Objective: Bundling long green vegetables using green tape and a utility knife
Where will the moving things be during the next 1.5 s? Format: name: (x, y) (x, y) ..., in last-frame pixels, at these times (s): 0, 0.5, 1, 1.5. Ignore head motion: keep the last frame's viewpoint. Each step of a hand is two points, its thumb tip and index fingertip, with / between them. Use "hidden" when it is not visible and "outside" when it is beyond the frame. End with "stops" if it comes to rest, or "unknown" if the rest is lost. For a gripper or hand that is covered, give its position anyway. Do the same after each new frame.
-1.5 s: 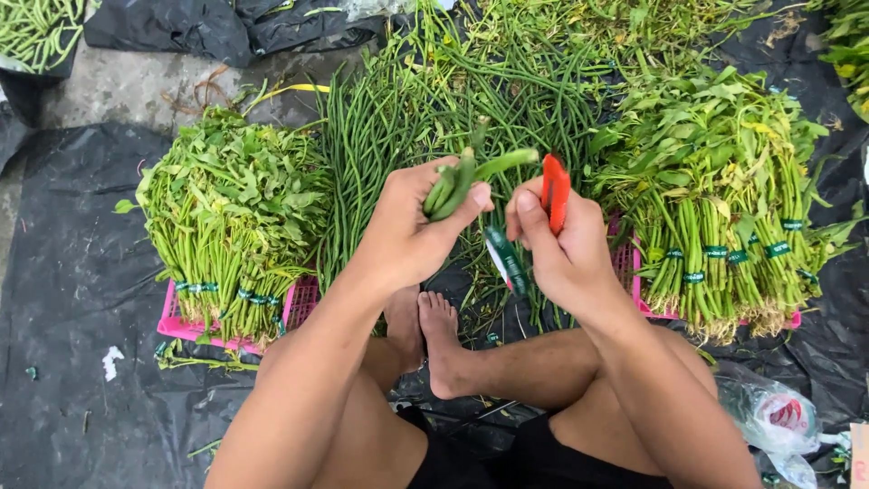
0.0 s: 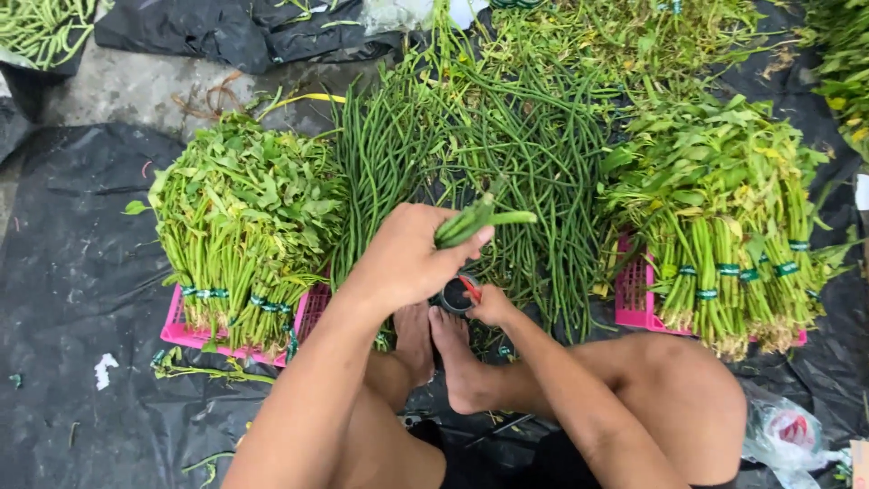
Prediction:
bunch of long green beans: (466, 224) (468, 231) (462, 220) (441, 164)
orange utility knife: (471, 291) (478, 297) (485, 303) (497, 192)
roll of green tape: (459, 295) (473, 302) (484, 288) (470, 199)
left hand: (472, 245)/(469, 261) (469, 247)/(467, 258) (465, 235)/(464, 253) (461, 166)/(457, 204)
right hand: (469, 314)/(478, 309) (486, 310)/(488, 313) (497, 307)/(494, 306) (484, 215)/(505, 218)

